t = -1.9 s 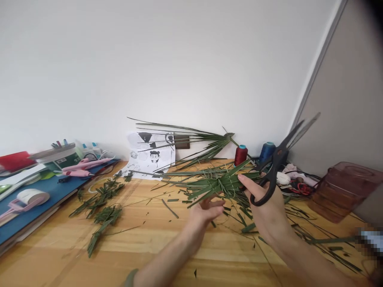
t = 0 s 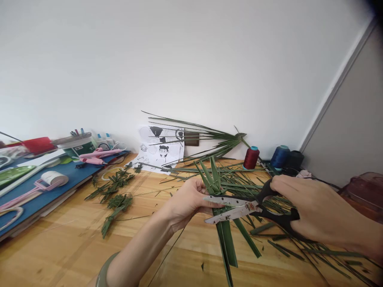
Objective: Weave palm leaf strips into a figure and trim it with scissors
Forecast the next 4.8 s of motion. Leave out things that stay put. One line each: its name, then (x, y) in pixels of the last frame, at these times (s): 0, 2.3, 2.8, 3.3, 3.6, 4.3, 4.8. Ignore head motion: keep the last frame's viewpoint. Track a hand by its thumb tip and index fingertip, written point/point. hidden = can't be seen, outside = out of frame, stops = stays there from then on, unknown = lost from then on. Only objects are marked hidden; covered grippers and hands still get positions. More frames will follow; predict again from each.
woven green palm leaf figure: (220, 206) (224, 202) (225, 200) (225, 201) (221, 195) (217, 221) (227, 204)
black-handled scissors: (257, 207) hidden hidden (242, 209) (258, 205) hidden hidden
left hand: (228, 208)/(230, 194) (226, 189)/(228, 192) (224, 186)/(225, 190) (225, 186)/(225, 190) (222, 185)/(224, 187) (240, 197)/(246, 204) (228, 199)/(226, 198)

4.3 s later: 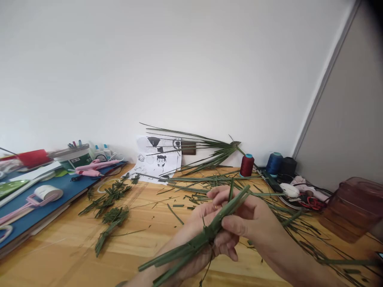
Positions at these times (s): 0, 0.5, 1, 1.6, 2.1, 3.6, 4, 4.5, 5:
woven green palm leaf figure: (209, 231) (219, 213) (212, 210) (210, 205) (217, 211) (216, 206) (221, 206) (212, 184) (216, 187)
left hand: (231, 206)/(237, 213) (220, 208)/(218, 208) (213, 196)/(211, 199) (209, 189)/(208, 191) (216, 197)/(213, 199) (214, 195)/(209, 189) (208, 188)/(206, 172) (210, 191)/(206, 187) (215, 196)/(212, 191)
right hand: (223, 216)/(214, 198) (223, 206)/(217, 193) (220, 201)/(215, 195) (220, 201)/(214, 194) (218, 198)/(211, 191) (222, 191)/(216, 193) (226, 197)/(226, 206) (228, 191)/(222, 188) (225, 187)/(226, 197)

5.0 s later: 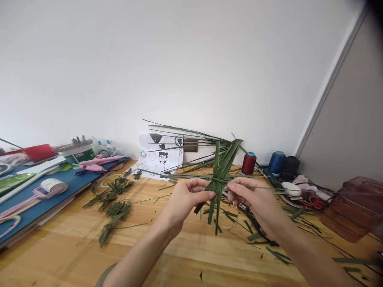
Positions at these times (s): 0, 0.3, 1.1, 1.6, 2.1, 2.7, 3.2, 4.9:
woven green palm leaf figure: (218, 183) (218, 186) (212, 210) (213, 211) (217, 212) (217, 215) (218, 216) (204, 202)
left hand: (217, 192)/(214, 187) (210, 181)/(209, 186) (217, 197)/(216, 195) (216, 195)/(213, 200) (226, 210)/(224, 203) (229, 214)/(226, 210) (228, 219)/(231, 211) (213, 189)/(212, 186)
right hand: (227, 183)/(228, 193) (228, 189)/(235, 200) (226, 191)/(222, 200) (219, 198)/(221, 200) (221, 191)/(223, 202) (223, 194)/(218, 190) (225, 189)/(219, 180) unknown

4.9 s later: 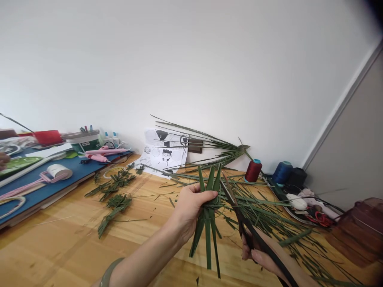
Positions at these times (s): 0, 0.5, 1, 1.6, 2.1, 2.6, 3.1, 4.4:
woven green palm leaf figure: (209, 205) (212, 212) (216, 211) (220, 213) (217, 212) (214, 210) (206, 210) (209, 194)
black-handled scissors: hidden (247, 236) (238, 224) (240, 224) (241, 224) (242, 224) (247, 231) (238, 220)
left hand: (220, 193)/(219, 190) (227, 203)/(224, 196) (225, 200)/(225, 201) (227, 201)/(229, 205) (227, 199)/(227, 202) (228, 200)/(228, 199) (223, 208)/(223, 205) (222, 196)/(223, 194)

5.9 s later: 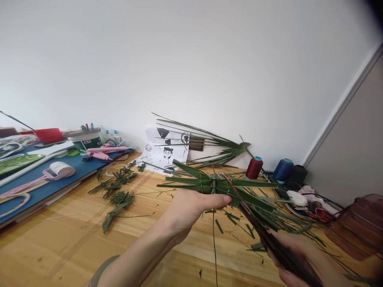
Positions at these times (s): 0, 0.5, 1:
woven green palm leaf figure: (212, 185) (212, 184) (220, 177)
left hand: (232, 198)/(232, 187) (229, 201)/(230, 188) (212, 176)/(220, 172)

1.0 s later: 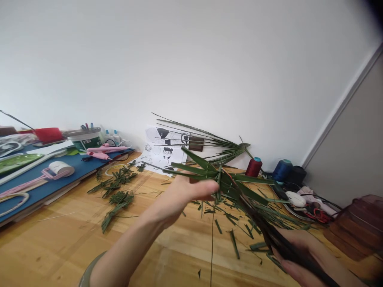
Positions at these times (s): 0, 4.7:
woven green palm leaf figure: (219, 177) (219, 199)
left hand: (211, 177)/(219, 172) (197, 170)/(199, 170)
right hand: (276, 258)/(266, 246) (273, 258)/(277, 262)

